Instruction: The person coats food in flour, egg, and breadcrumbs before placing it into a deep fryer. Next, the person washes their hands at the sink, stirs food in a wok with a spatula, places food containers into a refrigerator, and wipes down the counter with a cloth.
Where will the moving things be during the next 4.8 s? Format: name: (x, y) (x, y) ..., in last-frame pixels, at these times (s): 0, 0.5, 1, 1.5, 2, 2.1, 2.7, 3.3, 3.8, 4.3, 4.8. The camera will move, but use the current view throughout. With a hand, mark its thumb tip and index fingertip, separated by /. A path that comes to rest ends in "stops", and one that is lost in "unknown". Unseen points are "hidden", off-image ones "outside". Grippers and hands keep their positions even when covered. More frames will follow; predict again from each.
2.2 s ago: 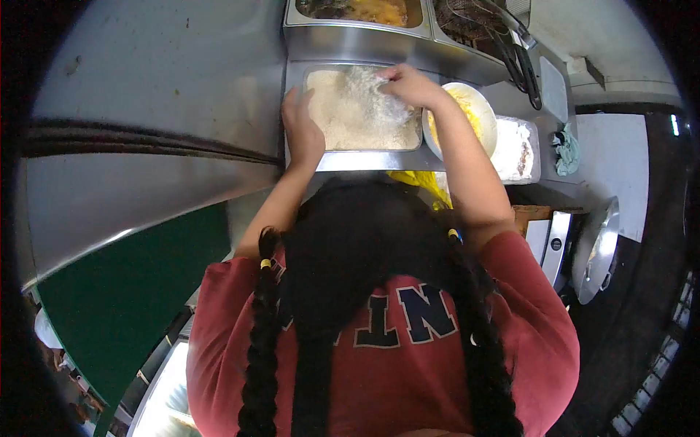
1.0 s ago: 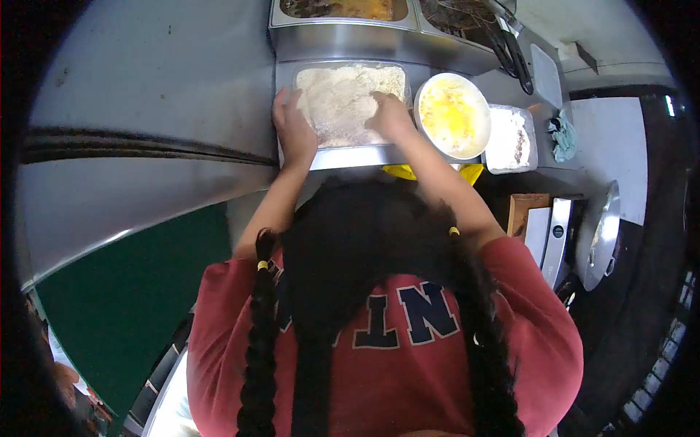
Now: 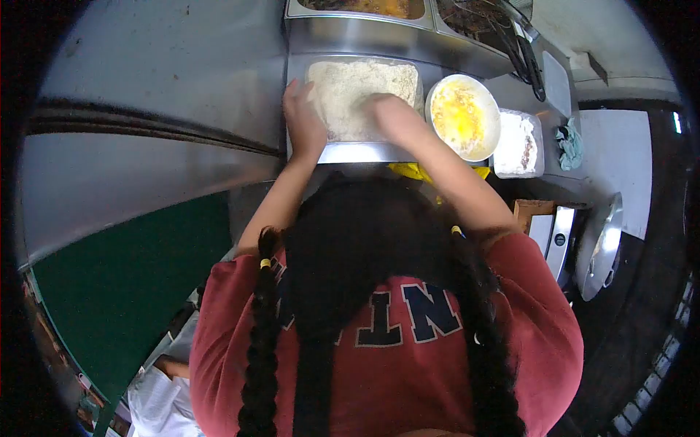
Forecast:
large meat cutlet: (355, 107) (366, 102) (356, 106) (354, 101) (355, 94) (362, 92) (393, 81) outside outside hidden hidden
right hand: (373, 115)/(362, 107) (389, 106)/(386, 88) (348, 74)/(340, 71) (339, 122)/(328, 121) (365, 97)/(364, 85) (374, 95)/(374, 86) (409, 71)/(395, 64) outside outside outside (370, 91)/(362, 83)

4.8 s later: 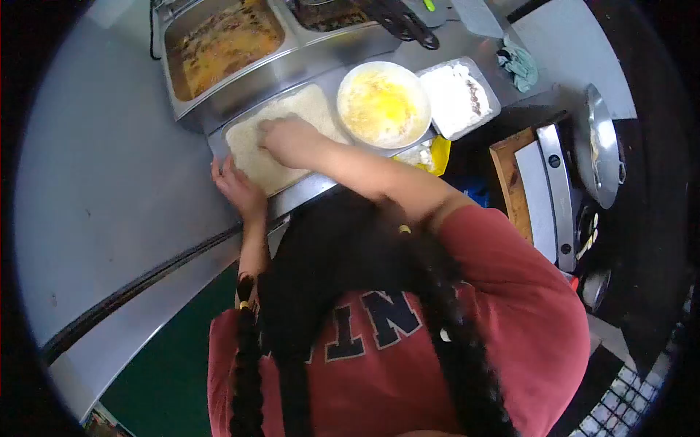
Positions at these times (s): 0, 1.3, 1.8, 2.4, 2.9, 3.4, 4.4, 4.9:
left hand: (238, 168)/(230, 151) (332, 158)/(325, 143) (423, 144)/(422, 136) (582, 171)/(588, 167) (563, 158)/(571, 153) (439, 152)/(443, 137) (346, 199)/(340, 190) (333, 192)/(329, 183)
right hand: (267, 143)/(259, 139) (479, 93)/(478, 89) (472, 92)/(469, 82) (474, 99)/(472, 92) (473, 95)/(472, 86) (459, 82)/(460, 71) (460, 80)/(459, 70) (473, 78)/(470, 74)

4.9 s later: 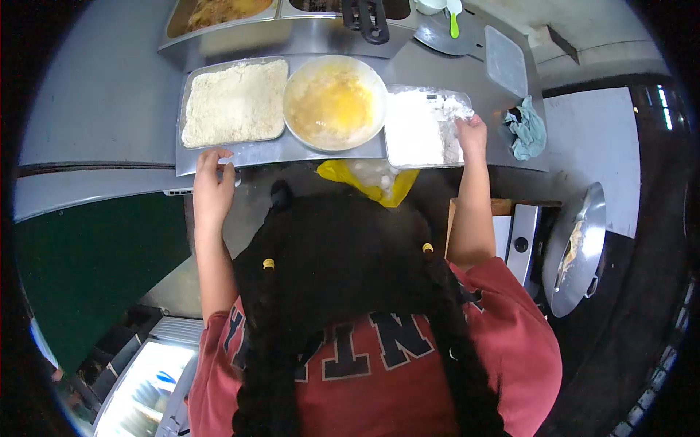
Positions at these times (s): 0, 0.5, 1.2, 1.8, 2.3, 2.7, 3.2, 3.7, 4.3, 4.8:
narrow meat strip: (455, 127) (475, 100) (309, 114) (323, 113) (311, 122) (315, 99) (311, 110) (318, 106) (317, 109) (189, 79)
left hand: (227, 163)/(228, 153) (218, 149)/(219, 138) (205, 162)/(205, 150) (202, 163)/(203, 152) (205, 162)/(207, 151) (203, 162)/(204, 151) (203, 160)/(204, 149) (203, 163)/(204, 152) (193, 167)/(193, 155) (174, 176)/(172, 165)
right hand: (456, 115)/(457, 110) (473, 102)/(474, 89) (313, 109)/(305, 99) (326, 107)/(323, 94) (318, 125)/(310, 118) (324, 98)/(314, 87) (314, 123)/(306, 117) (334, 92)/(330, 87) (314, 108)/(312, 107) (195, 80)/(189, 76)

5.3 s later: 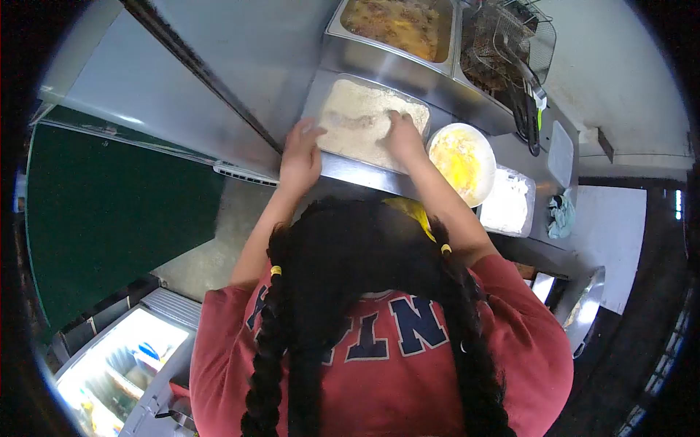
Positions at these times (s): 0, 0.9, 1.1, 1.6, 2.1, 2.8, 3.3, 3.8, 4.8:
narrow meat strip: (352, 121) (341, 122) (353, 117) (366, 117) (380, 128) (386, 125) (390, 122) (383, 131) (405, 98)
left hand: (312, 144)/(323, 128) (317, 127)/(326, 102) stops
right hand: (379, 140)/(393, 115) (344, 113)/(338, 109) (362, 114)/(357, 112) (370, 115)/(361, 106) (390, 138)/(395, 122) (349, 113)/(344, 108) (391, 125)/(390, 120) (379, 136)/(389, 128) (421, 87)/(420, 76)

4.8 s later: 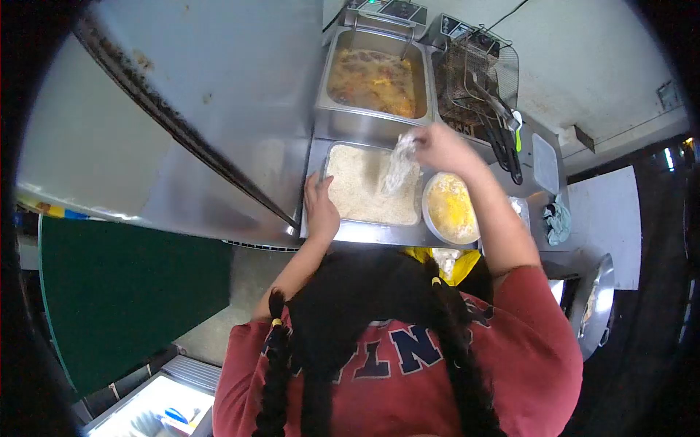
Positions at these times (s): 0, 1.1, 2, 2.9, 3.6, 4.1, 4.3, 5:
narrow meat strip: (399, 166) (378, 54) hidden hidden hidden hidden hidden hidden
left hand: (326, 195)/(330, 176) (325, 196)/(331, 176) (314, 384)/(311, 379) outside (102, 377)/(100, 375) (69, 318)/(70, 316) (62, 310)/(62, 309) (46, 258)/(47, 259)
right hand: (411, 154)/(409, 143) (381, 46)/(382, 42) (358, 252)/(357, 257) (141, 414)/(144, 417) (70, 354)/(71, 357) (62, 289)/(62, 288) (52, 275)/(51, 276) (39, 211)/(39, 211)

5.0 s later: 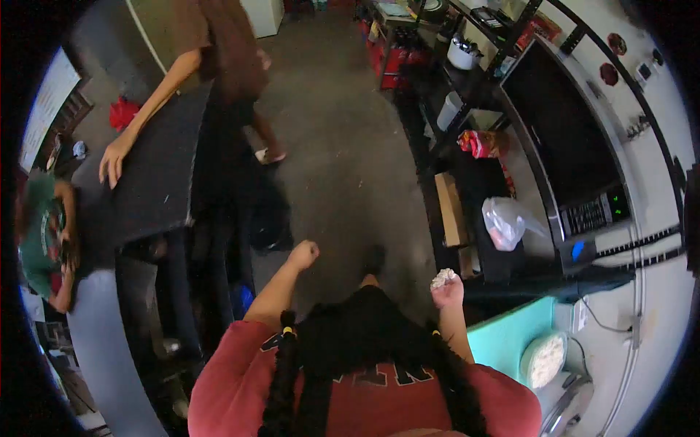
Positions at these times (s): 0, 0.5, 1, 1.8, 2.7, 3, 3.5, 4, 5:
left hand: (316, 253)/(314, 251) (287, 193)/(285, 195) (298, 96)/(295, 99) (300, 39)/(298, 42) outside outside outside outside outside
right hand: (451, 268)/(451, 274) (431, 90)/(429, 90) (400, 33)/(398, 32) outside outside outside outside outside/(391, 2) outside

